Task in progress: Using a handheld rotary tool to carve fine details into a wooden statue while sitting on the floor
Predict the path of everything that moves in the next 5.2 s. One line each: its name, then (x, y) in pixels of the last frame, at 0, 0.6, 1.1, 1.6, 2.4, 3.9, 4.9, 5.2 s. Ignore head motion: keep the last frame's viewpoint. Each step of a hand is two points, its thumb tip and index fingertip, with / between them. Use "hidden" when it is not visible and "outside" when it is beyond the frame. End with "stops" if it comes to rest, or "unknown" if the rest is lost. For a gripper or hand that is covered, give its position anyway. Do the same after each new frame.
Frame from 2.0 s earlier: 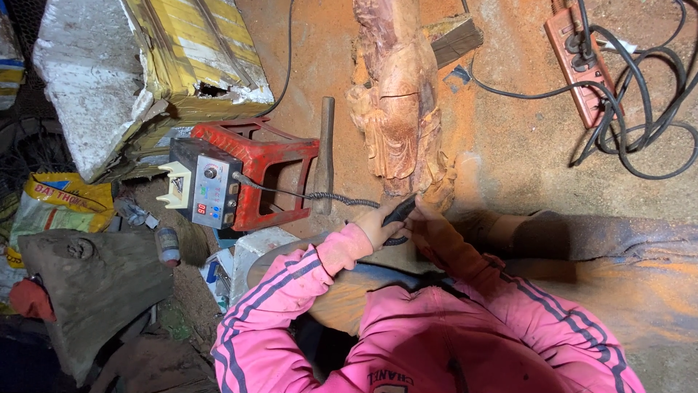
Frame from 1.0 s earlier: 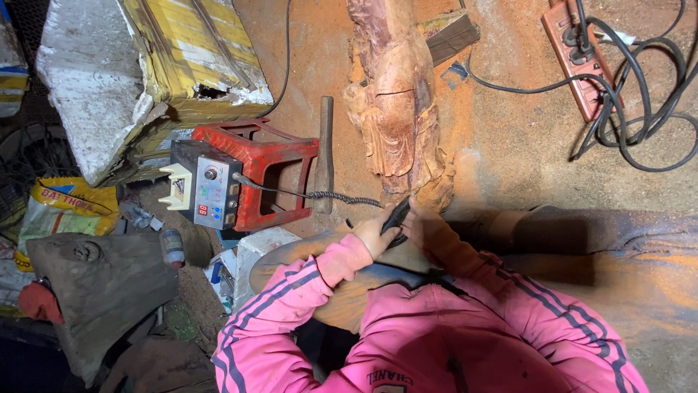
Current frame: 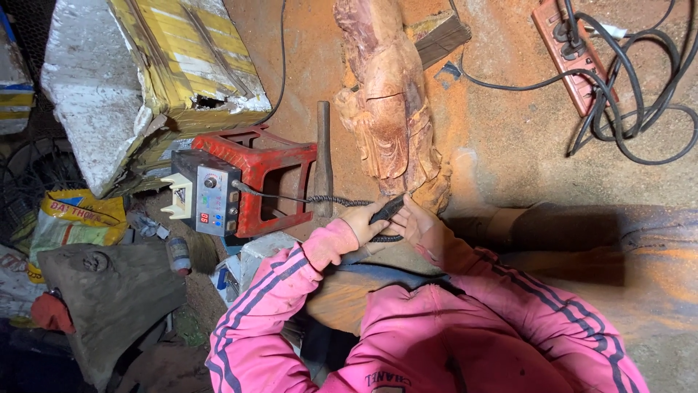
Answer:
black rotary carving handpiece: (388, 210) (400, 216) (401, 219) (405, 217) (410, 223) (408, 228) (408, 232) (401, 233)
left hand: (388, 225)/(390, 202) (403, 236)/(401, 204) (404, 240)/(398, 212) (409, 237)/(405, 209) (418, 246)/(407, 216) (407, 246)/(402, 218) (408, 247)/(397, 224) (402, 249)/(396, 225)
right hand: (402, 190)/(384, 192) (414, 194)/(394, 197) (412, 194)/(397, 199) (415, 194)/(401, 201) (417, 199)/(409, 204) (416, 198)/(411, 208) (410, 204)/(409, 216) (405, 207)/(406, 211)

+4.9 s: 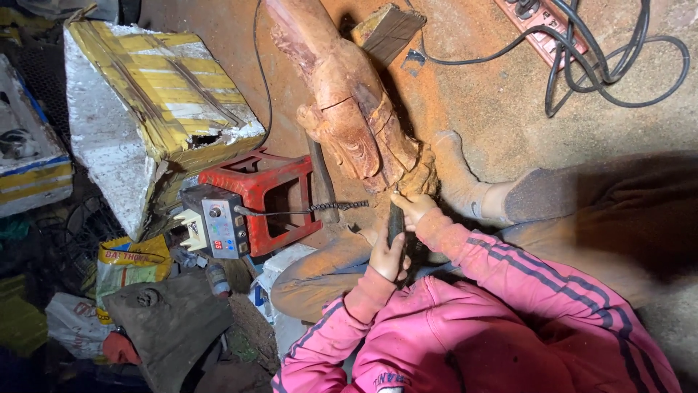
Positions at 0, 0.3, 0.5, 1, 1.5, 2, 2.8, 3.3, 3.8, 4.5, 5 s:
black rotary carving handpiece: (396, 222) (390, 224) (385, 218) (377, 210) (374, 208) (372, 208) (395, 213) (397, 211) (395, 211) (399, 211) (400, 234)
left hand: (398, 236)/(385, 217) (391, 239)/(383, 218) (386, 236)/(380, 214) (380, 226)/(375, 201) (375, 227)/(372, 201) (370, 225)/(370, 199) (397, 232)/(386, 211) (402, 229)/(391, 205) (399, 228)/(388, 203) (403, 229)/(391, 203) (397, 254)/(387, 221)
right hand: (390, 194)/(394, 206) (387, 198)/(393, 202) (386, 194)/(391, 198) (386, 186)/(382, 196) (381, 183)/(373, 194) (380, 186)/(372, 195) (390, 187)/(396, 199) (397, 184)/(397, 195) (394, 183)/(395, 192) (401, 181)/(402, 190) (409, 203)/(412, 208)

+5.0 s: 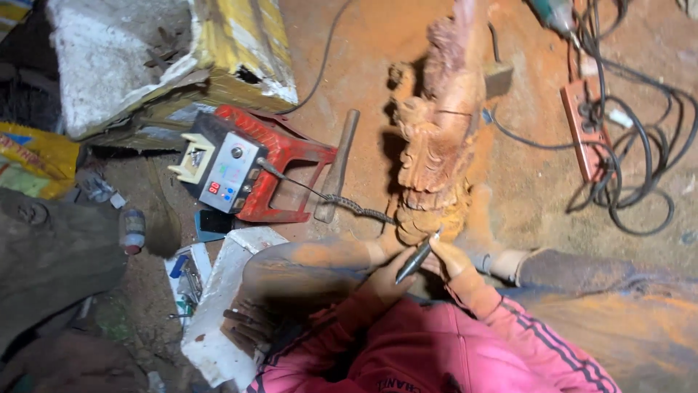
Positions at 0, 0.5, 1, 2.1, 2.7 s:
black rotary carving handpiece: (414, 261) (393, 265) (280, 190) (188, 142) (186, 152)
left hand: (422, 277)/(418, 245) (388, 285)/(389, 249) (273, 217)/(262, 196) (194, 167)/(177, 144) (240, 151)/(241, 136)
right hand: (432, 238)/(425, 244) (412, 250)/(402, 254) (414, 247)/(404, 244) (434, 239)/(424, 236) (440, 240)/(431, 237)

